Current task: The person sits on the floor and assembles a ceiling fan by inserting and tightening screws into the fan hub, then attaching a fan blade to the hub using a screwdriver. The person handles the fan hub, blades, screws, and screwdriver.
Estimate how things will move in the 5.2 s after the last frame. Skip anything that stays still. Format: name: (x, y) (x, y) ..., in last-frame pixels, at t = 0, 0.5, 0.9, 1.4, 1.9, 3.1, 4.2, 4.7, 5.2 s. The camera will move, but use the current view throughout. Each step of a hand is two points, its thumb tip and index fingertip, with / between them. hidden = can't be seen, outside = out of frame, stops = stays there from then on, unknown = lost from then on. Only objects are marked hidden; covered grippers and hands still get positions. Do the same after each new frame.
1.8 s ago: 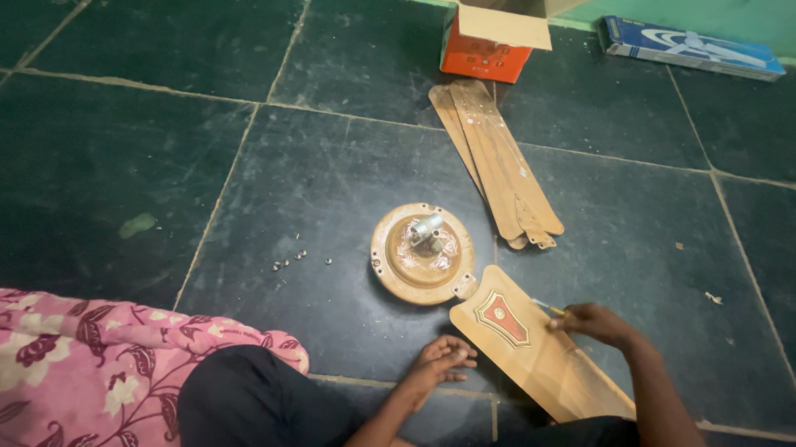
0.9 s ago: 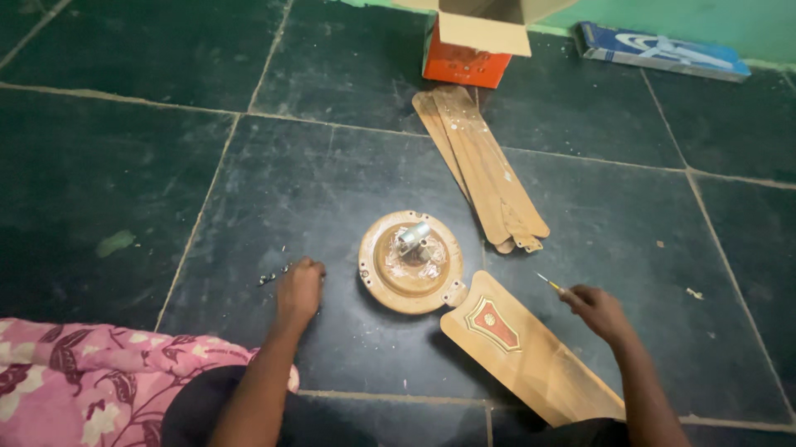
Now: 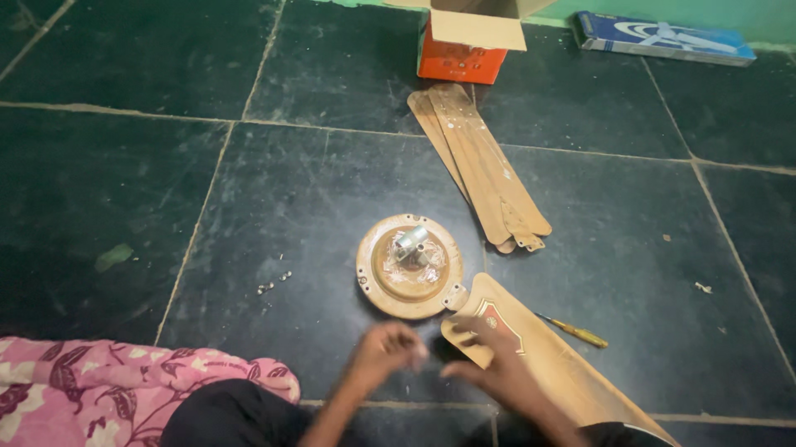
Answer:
small metal screw: hidden hidden (434, 366) (437, 357) (454, 305) hidden hidden hidden hidden
left hand: (416, 346)/(414, 341) (426, 364)/(427, 364) (428, 359)/(427, 367) (432, 350)/(434, 358) (394, 327)/(396, 336) (399, 296)/(401, 299) stops
right hand: (454, 369)/(457, 324) (433, 382)/(434, 360) (436, 373)/(433, 360) (438, 365)/(439, 352) (461, 313)/(462, 300) (457, 284)/(456, 280) (446, 270)/(466, 273) (447, 276)/(467, 280) (446, 278)/(468, 282)

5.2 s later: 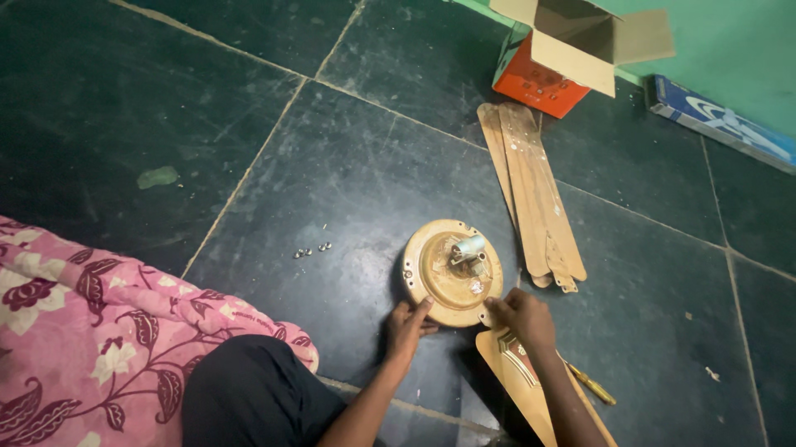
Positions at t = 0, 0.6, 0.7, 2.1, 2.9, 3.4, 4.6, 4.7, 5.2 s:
yellow-handled screwdriver: (588, 382) (588, 382) (588, 382) (588, 382) (590, 388) (603, 387) (583, 315) (581, 317) (569, 316)
right hand: (490, 300)/(507, 311) (510, 319)/(502, 299) (508, 320)/(499, 303) (591, 380)/(585, 351) (582, 396)/(584, 371) (589, 382)/(600, 366) (556, 306)/(548, 295) (551, 308)/(544, 296) (540, 310)/(536, 298)

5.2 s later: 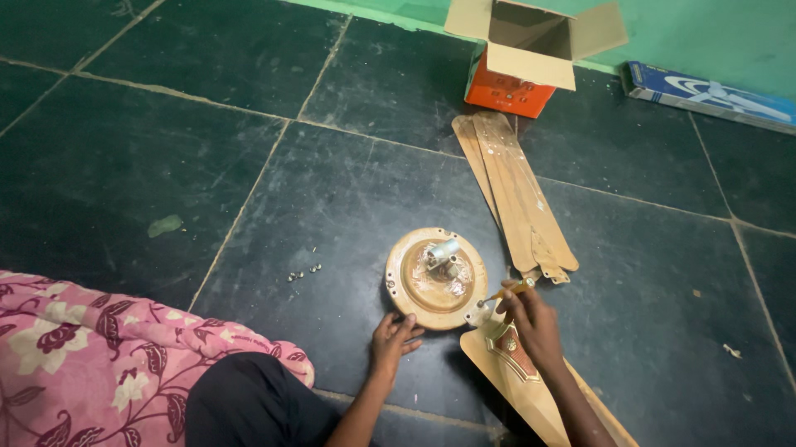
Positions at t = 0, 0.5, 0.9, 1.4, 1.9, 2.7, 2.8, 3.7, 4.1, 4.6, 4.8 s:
left hand: (412, 315)/(405, 311) (412, 315)/(406, 311) (409, 316)/(406, 315) (419, 330)/(401, 320) (514, 305)/(499, 279) (505, 300)/(507, 280) (506, 302)/(506, 279) (506, 299)/(507, 280) (505, 298)/(498, 278) (503, 300)/(504, 283) (505, 298)/(504, 267)
right hand: (507, 294)/(504, 283) (506, 293)/(503, 284) (500, 296)/(500, 287) (494, 296)/(509, 299) (496, 303)/(510, 302) (522, 301)/(518, 282) (520, 299)/(521, 281) (524, 302)/(517, 283) (513, 299)/(521, 286) (512, 298)/(519, 283) (526, 302)/(515, 279)

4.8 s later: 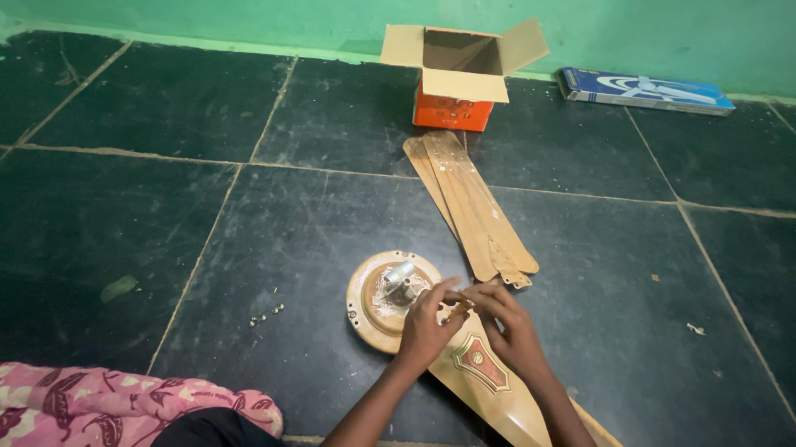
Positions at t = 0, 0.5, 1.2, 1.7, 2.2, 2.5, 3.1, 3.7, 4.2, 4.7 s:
left hand: (463, 313)/(456, 282) (466, 320)/(452, 290) (463, 314)/(458, 298) (462, 319)/(456, 300) (459, 315)/(459, 300) (462, 319)/(457, 295) (463, 317)/(458, 304) stops
right hand: (480, 314)/(465, 293) (465, 316)/(474, 303) (486, 320)/(467, 296) (457, 316)/(474, 305) (473, 319)/(459, 297) (470, 317)/(474, 301) (465, 314)/(475, 299) (478, 319)/(464, 301) (462, 317)/(476, 307) (477, 323)/(462, 302)

